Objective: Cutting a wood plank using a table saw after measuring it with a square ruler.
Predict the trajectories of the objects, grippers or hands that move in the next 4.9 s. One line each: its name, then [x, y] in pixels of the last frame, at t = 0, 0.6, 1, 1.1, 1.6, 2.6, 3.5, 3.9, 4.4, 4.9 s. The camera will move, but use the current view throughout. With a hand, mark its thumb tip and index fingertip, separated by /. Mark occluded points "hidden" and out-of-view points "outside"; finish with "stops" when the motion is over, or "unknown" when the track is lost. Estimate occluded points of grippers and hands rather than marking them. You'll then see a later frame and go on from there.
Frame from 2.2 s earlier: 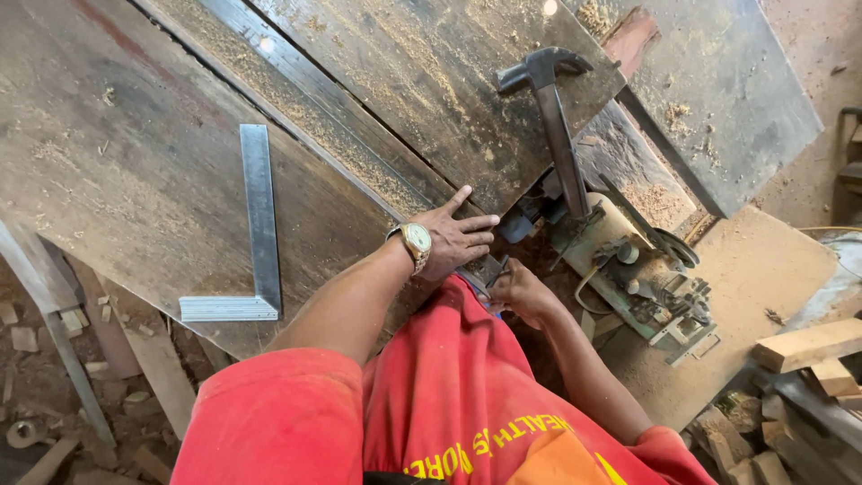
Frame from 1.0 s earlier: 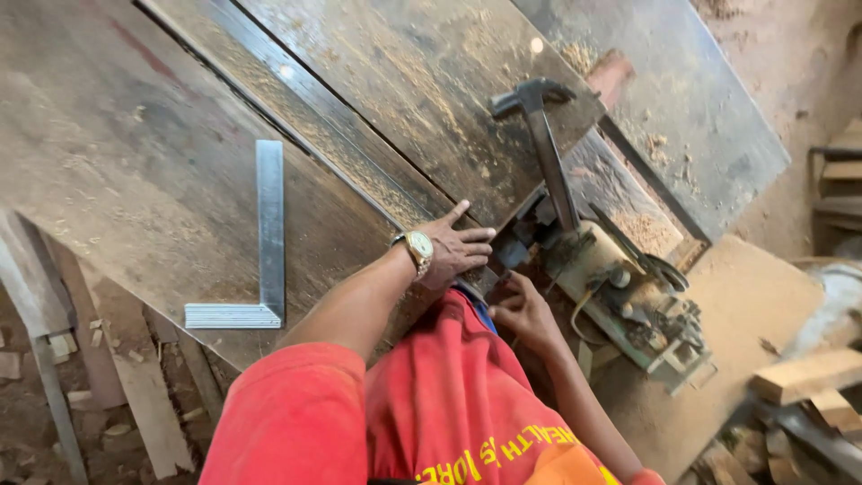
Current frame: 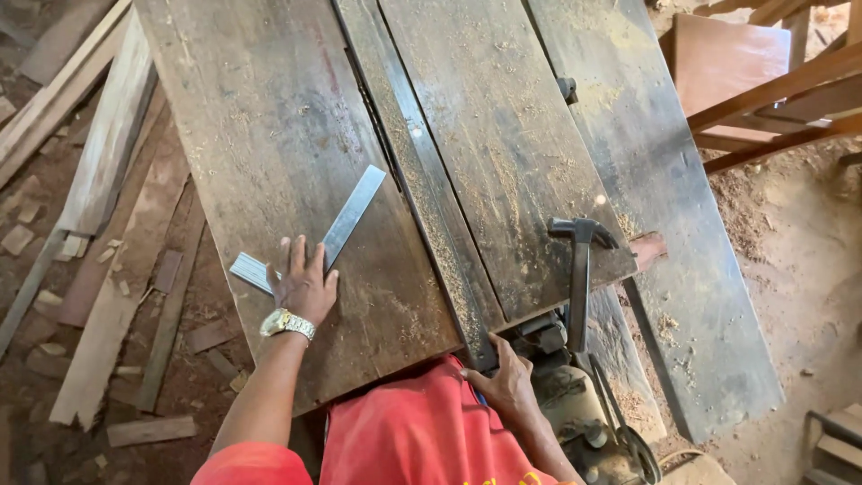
steel try square: [333, 240] [335, 236] [335, 236] [334, 235] [335, 235] [405, 218] [389, 225] [393, 222] [390, 223] [334, 175]
left hand: [338, 276]/[323, 244] [337, 273]/[320, 241] [338, 273]/[320, 241] [338, 274]/[320, 241] [329, 267]/[318, 236] [389, 234]/[395, 238] [383, 234]/[395, 235] [383, 233]/[393, 238] [380, 235]/[385, 241] [369, 245]/[362, 242]
right hand: [463, 373]/[493, 335] [466, 368]/[494, 329] [466, 369]/[495, 332] [466, 368]/[495, 331] [467, 366]/[497, 329] [463, 367]/[493, 332] [457, 365]/[490, 332] [486, 338]/[488, 340] [485, 337]/[488, 345] [555, 310]/[559, 314]

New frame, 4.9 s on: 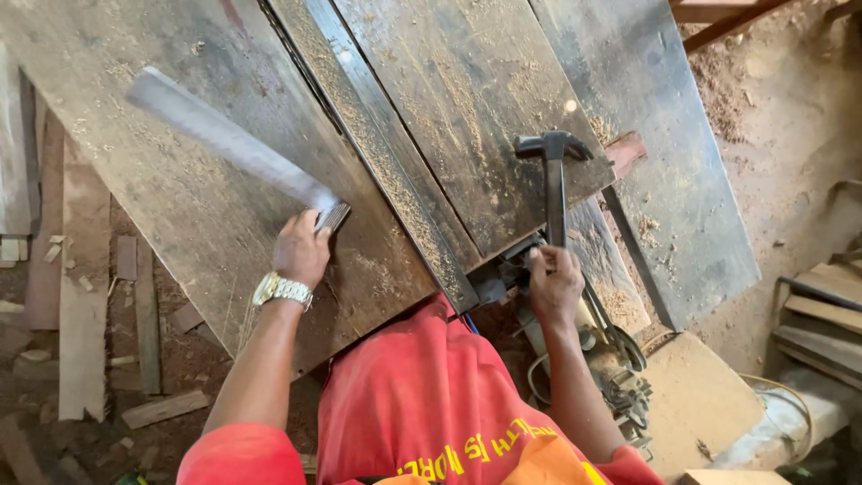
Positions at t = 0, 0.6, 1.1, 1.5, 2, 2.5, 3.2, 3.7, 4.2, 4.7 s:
steel try square: [263, 162] [269, 137] stops
claw hammer: [554, 189] [550, 173] [493, 296] [472, 295] [467, 293] [467, 283] [504, 187] [506, 152] stops
metal T-handle of the saw fence clamp: hidden [450, 302] [450, 302] [450, 302] [450, 302] [450, 302] [450, 302] [443, 287] [458, 272] [459, 274]
left hand: [325, 227]/[317, 225] [427, 231]/[420, 232] [435, 234]/[446, 227] [437, 230]/[443, 226] [437, 230]/[444, 224] [439, 230]/[442, 227] [429, 236]/[433, 227] [423, 240]/[427, 236] [464, 215]/[451, 214] [451, 221]/[451, 214]
right hand: [531, 254]/[536, 257] [540, 203]/[561, 200] [480, 330]/[495, 319] [464, 332]/[479, 334] [471, 337]/[484, 333] [466, 330]/[484, 331] [508, 260]/[499, 269] [453, 290]/[444, 290] [477, 262]/[454, 280] [479, 265]/[453, 286]

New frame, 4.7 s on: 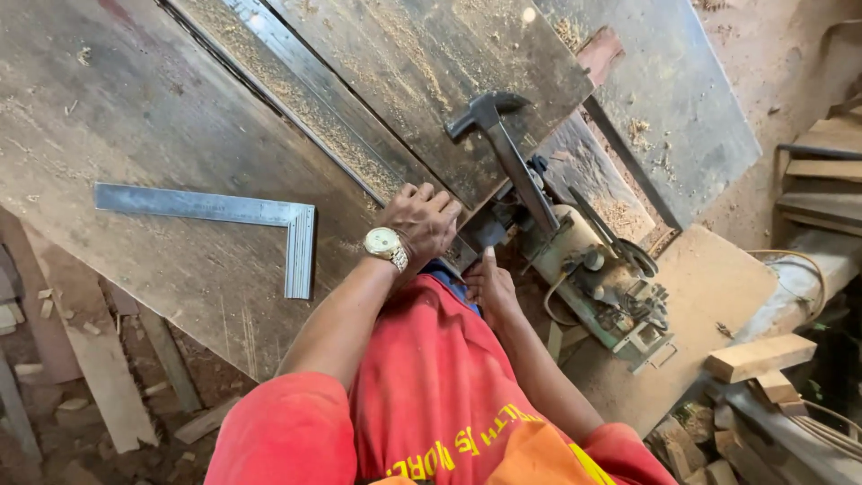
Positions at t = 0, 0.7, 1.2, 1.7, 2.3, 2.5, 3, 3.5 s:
metal T-handle of the saw fence clamp: [474, 267] [474, 264] [471, 264] [470, 266] [534, 194] stops
left hand: [453, 222]/[450, 214] [454, 221]/[453, 210] [452, 222]/[453, 210] [450, 223]/[448, 212] [457, 204]/[453, 196] [426, 209]/[428, 188] [280, 307]/[269, 294] [410, 188]/[404, 147]
right hand: [491, 249]/[469, 275] [495, 245]/[475, 271] [491, 243]/[473, 271] [489, 245]/[472, 268] [495, 281]/[510, 265] [490, 288]/[495, 290] [473, 293]/[479, 296] [566, 249]/[566, 250]

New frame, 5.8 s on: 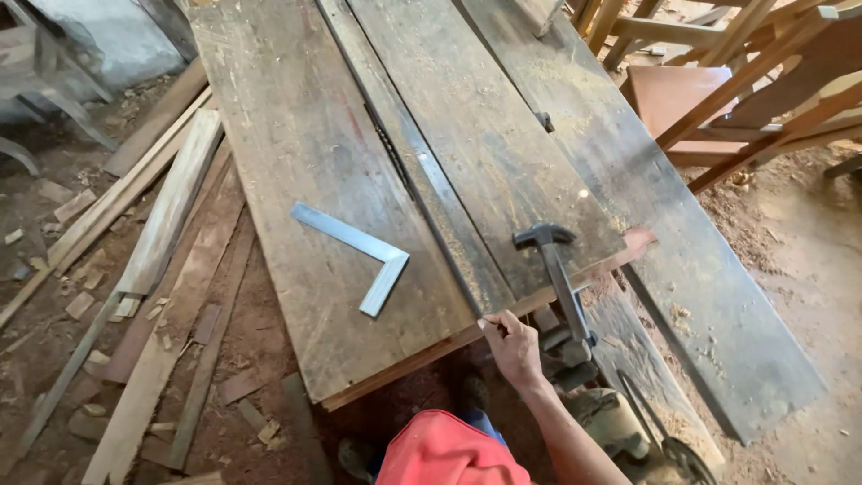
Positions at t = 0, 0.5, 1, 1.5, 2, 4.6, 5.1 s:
steel try square: [366, 244] [366, 244] [434, 245] [589, 222] [493, 243] outside hidden
claw hammer: [558, 275] [543, 252] [552, 257] [551, 233] [587, 305] [333, 359] [228, 331]
left hand: [348, 465]/[334, 478] [380, 327]/[371, 306] [403, 320]/[382, 298] [469, 320]/[470, 291] [437, 345]/[431, 320] outside unknown
right hand: [484, 321]/[490, 318] [549, 298]/[560, 292] [562, 288]/[577, 276] [562, 266]/[576, 261] [570, 333]/[586, 332] [294, 391]/[325, 386] [193, 342]/[220, 329]

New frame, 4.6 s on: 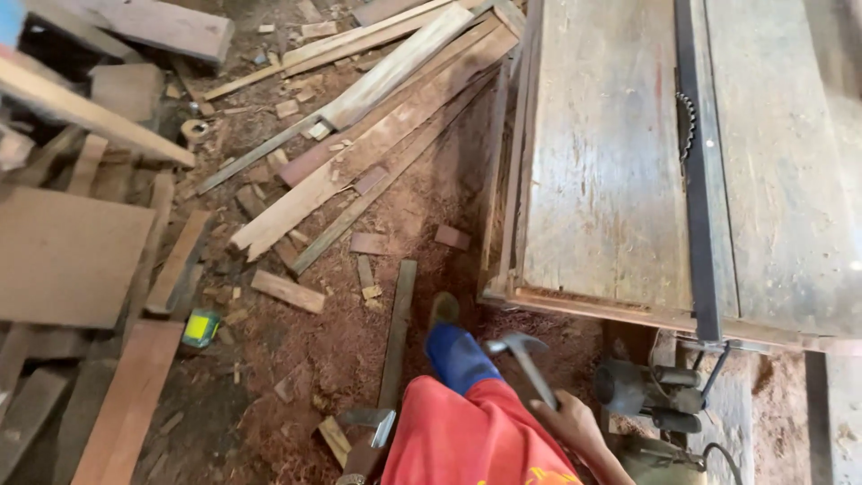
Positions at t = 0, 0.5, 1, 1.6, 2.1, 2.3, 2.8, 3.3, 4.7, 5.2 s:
steel try square: [373, 423] hidden hidden [360, 141] [446, 19] outside outside outside hidden hidden
claw hammer: [531, 369] [505, 298] [551, 215] [523, 128] outside outside outside outside hidden hidden
right hand: [537, 403]/[555, 409] [520, 332]/[533, 327] [547, 243]/[562, 256] [516, 143]/[517, 147] [474, 12]/[482, 9] outside outside [563, 37]/[564, 46] [588, 1]/[590, 7] [624, 51]/[616, 73]

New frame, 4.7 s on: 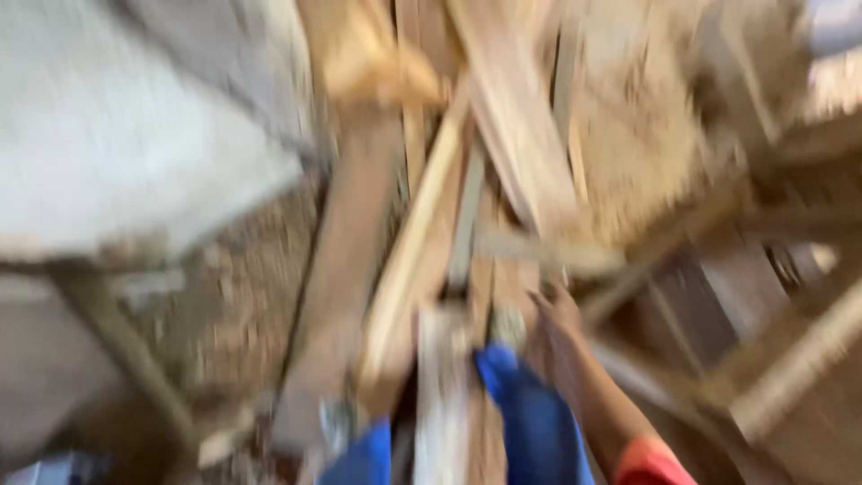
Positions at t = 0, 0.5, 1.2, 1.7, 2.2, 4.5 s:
long wooden plank with a pale edge: [501, 81] [501, 81] [522, 97] [533, 62] [571, 40] hidden
right hand: [533, 284]/[537, 277] [602, 265]/[601, 282] [589, 221]/[598, 230] [590, 223]/[592, 236] [611, 251]/[601, 256] outside/[805, 259]

